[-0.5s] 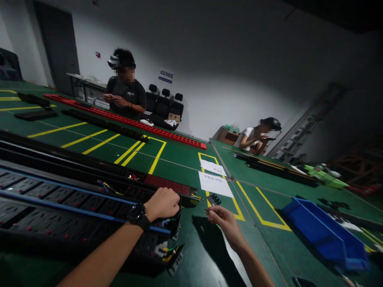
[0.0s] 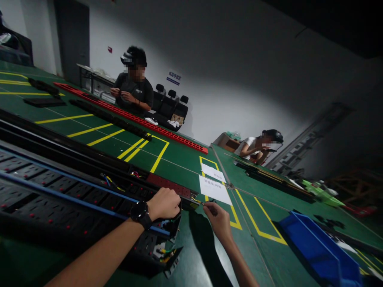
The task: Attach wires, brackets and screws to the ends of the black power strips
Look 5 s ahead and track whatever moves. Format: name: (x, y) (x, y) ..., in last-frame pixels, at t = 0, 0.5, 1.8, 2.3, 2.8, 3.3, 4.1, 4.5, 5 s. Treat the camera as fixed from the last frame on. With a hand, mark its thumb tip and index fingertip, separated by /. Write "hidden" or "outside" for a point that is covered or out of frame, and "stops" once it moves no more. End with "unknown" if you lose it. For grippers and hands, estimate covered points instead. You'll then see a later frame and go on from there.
short yellow-green wire: (200, 203) (202, 210) stops
black end bracket with metal plate: hidden hidden (213, 204) (205, 201) (205, 201) (205, 204) stops
right hand: (202, 206)/(203, 207) (202, 201)/(202, 205) (213, 207)/(211, 207) (207, 205)/(205, 209) (208, 207)/(208, 212) (204, 209)/(205, 211) (202, 206)/(202, 209) (203, 205)/(201, 209) (208, 204)/(210, 208)

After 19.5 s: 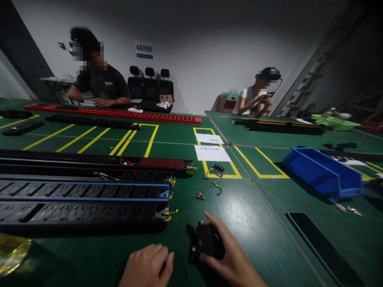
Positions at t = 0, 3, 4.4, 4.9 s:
black end bracket with metal plate: (217, 170) (206, 214) (204, 267) (192, 251)
right hand: (206, 255)/(202, 216) (202, 205)/(199, 208) outside/(195, 286) (193, 263)/(182, 247)

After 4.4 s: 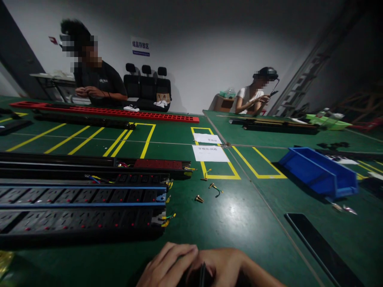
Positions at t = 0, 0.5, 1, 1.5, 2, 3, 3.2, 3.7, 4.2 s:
black end bracket with metal plate: (202, 275) (190, 259) (196, 245) (191, 242) (194, 244) (189, 248) (187, 252) (185, 247) (183, 242)
black end bracket with metal plate: hidden hidden hidden (183, 245) (187, 246) (184, 249) (181, 253) (178, 249) (177, 244)
right hand: outside (191, 274)/(179, 254) (188, 283)/(175, 235) (180, 273)/(177, 228) (187, 280)/(181, 231) (177, 284)/(174, 236) (182, 269)/(173, 236) (183, 263)/(178, 226) (181, 282)/(186, 218)

